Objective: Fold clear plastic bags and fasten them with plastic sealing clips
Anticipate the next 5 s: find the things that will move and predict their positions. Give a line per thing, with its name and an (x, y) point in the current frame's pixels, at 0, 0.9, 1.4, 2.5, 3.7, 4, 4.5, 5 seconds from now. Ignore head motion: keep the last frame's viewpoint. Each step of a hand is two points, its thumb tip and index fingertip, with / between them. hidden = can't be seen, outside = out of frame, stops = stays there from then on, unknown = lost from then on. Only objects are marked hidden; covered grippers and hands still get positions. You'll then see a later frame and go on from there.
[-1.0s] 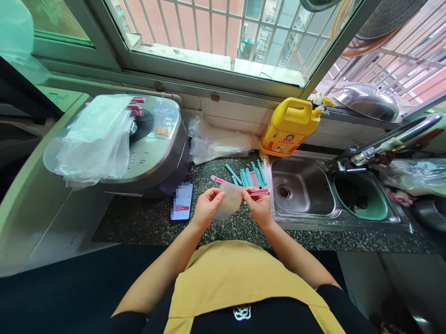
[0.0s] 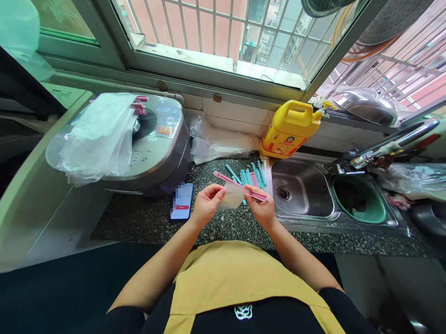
pink sealing clip: (240, 186) (244, 189) (230, 188) (233, 189) (229, 193) (226, 195) (248, 192) (255, 194)
folded clear plastic bag: (231, 196) (229, 197) (222, 192) (224, 198) (227, 200) (225, 204) (247, 202) (257, 200)
left hand: (228, 190)/(225, 193) (227, 188)/(224, 192) (201, 186)/(202, 191) (219, 184)/(217, 185) (219, 190)/(218, 189) (220, 195)/(219, 194) (238, 195)/(236, 190) (245, 195)/(244, 191)
right hand: (245, 194)/(242, 187) (245, 192)/(244, 189) (233, 189)/(232, 190) (237, 192)/(235, 188) (237, 195)/(234, 185) (237, 196)/(234, 194) (258, 195)/(256, 193) (265, 196)/(262, 195)

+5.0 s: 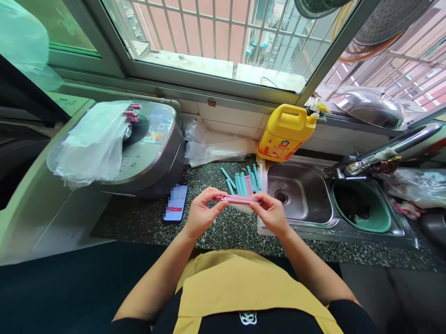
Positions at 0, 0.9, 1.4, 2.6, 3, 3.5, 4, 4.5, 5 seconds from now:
pink sealing clip: (239, 199) (218, 191) (212, 190) (208, 180) (205, 169) (190, 179) (118, 149) (103, 115) (107, 115)
folded clear plastic bag: (240, 206) (220, 200) (217, 198) (207, 194) (212, 186) (195, 193) (133, 179) (99, 151) (96, 147)
left hand: (228, 201)/(228, 197) (210, 193)/(210, 192) (208, 196)/(210, 187) (208, 187)/(210, 182) (200, 174)/(203, 172) (188, 182)/(191, 180) (127, 177)/(146, 173) (72, 157)/(71, 146) (197, 218)/(206, 215)
right hand: (249, 203)/(247, 201) (229, 193)/(228, 195) (224, 193)/(225, 196) (217, 183)/(221, 181) (220, 192)/(219, 196) (226, 201)/(225, 192) (158, 153)/(154, 151) (120, 115)/(124, 112) (206, 161)/(200, 156)

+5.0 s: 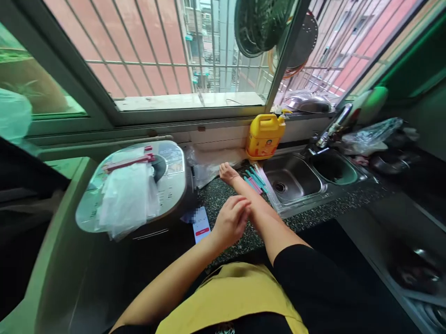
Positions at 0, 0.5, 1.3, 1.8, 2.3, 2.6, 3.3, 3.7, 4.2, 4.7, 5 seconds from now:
clear plastic bag: hidden hidden (218, 166) (257, 167) (272, 200) (279, 214) (237, 214) (224, 218) (242, 207) (257, 197) (253, 202)
left hand: (249, 210)/(254, 205) (315, 203)/(309, 206) (305, 176)/(294, 180) (262, 184)/(264, 184) (264, 188)/(271, 175) (277, 193)/(275, 196) (220, 212)/(222, 215) (205, 211)/(207, 214) (213, 210)/(212, 212) (224, 205)/(225, 212) (218, 206)/(218, 208)
right hand: (217, 176)/(211, 173) (248, 174)/(248, 178) (236, 164)/(236, 166) (264, 175)/(267, 178) (285, 209)/(289, 211) unknown

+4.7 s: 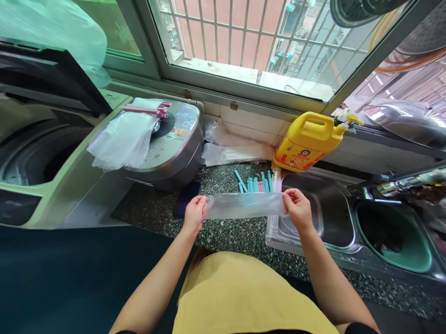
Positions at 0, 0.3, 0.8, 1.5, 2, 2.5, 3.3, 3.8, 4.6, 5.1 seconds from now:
clear plastic bag: (245, 205) (243, 208) (237, 193) (245, 184) (253, 189) (255, 186) (260, 176) (254, 186) (252, 189) (240, 201)
left hand: (207, 193)/(207, 200) (209, 190)/(208, 193) (205, 177)/(205, 180) (203, 174)/(202, 176) (202, 177)/(203, 177) (205, 172)/(205, 173) (246, 197)/(248, 197) (257, 206)/(261, 205) (248, 200)/(251, 199) (227, 204)/(233, 205)
right hand: (282, 193)/(284, 196) (267, 190)/(271, 194) (268, 179)/(268, 182) (290, 183)/(289, 185) (304, 186)/(300, 186) (311, 180)/(307, 181) (268, 198)/(266, 201) (259, 200)/(257, 202) (247, 209)/(246, 194) (261, 189)/(257, 180)

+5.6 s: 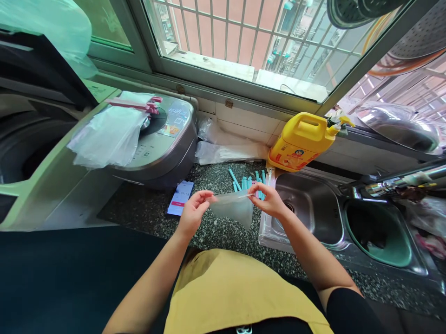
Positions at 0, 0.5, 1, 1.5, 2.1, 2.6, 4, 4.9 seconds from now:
clear plastic bag: (232, 207) (235, 207) (252, 211) (245, 201) (249, 201) (247, 198) (242, 202) (236, 197)
left hand: (209, 201)/(212, 195) (222, 197)/(220, 199) (248, 205)/(248, 203) (251, 200)/(250, 195) (244, 188)/(243, 192) (244, 188)/(244, 193) (230, 187)/(228, 193) (222, 180)/(219, 185)
right hand: (249, 195)/(251, 197) (255, 196)/(255, 196) (248, 204)/(250, 204) (252, 202)/(253, 207) (253, 206)/(254, 197) (257, 207)/(259, 199) (261, 196)/(262, 199) (247, 200)/(247, 202)

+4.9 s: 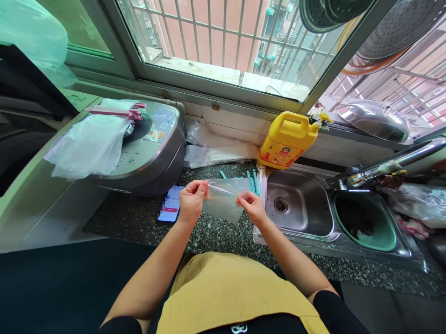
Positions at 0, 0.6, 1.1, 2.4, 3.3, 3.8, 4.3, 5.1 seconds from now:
clear plastic bag: (225, 198) (224, 201) (229, 196) (237, 191) (238, 184) (232, 184) (215, 191) (202, 192)
left hand: (209, 181)/(207, 187) (203, 187)/(204, 189) (208, 183)/(210, 187) (226, 198)/(216, 185) (232, 186)/(231, 190) (234, 189)/(233, 192) (209, 188)/(210, 192) (187, 181)/(186, 185)
right hand: (236, 199)/(238, 202) (235, 200)/(239, 201) (239, 201)/(244, 204) (249, 192)/(251, 193) (245, 187)/(246, 191) (235, 191)/(233, 192) (222, 199)/(223, 193) (215, 209)/(220, 201)

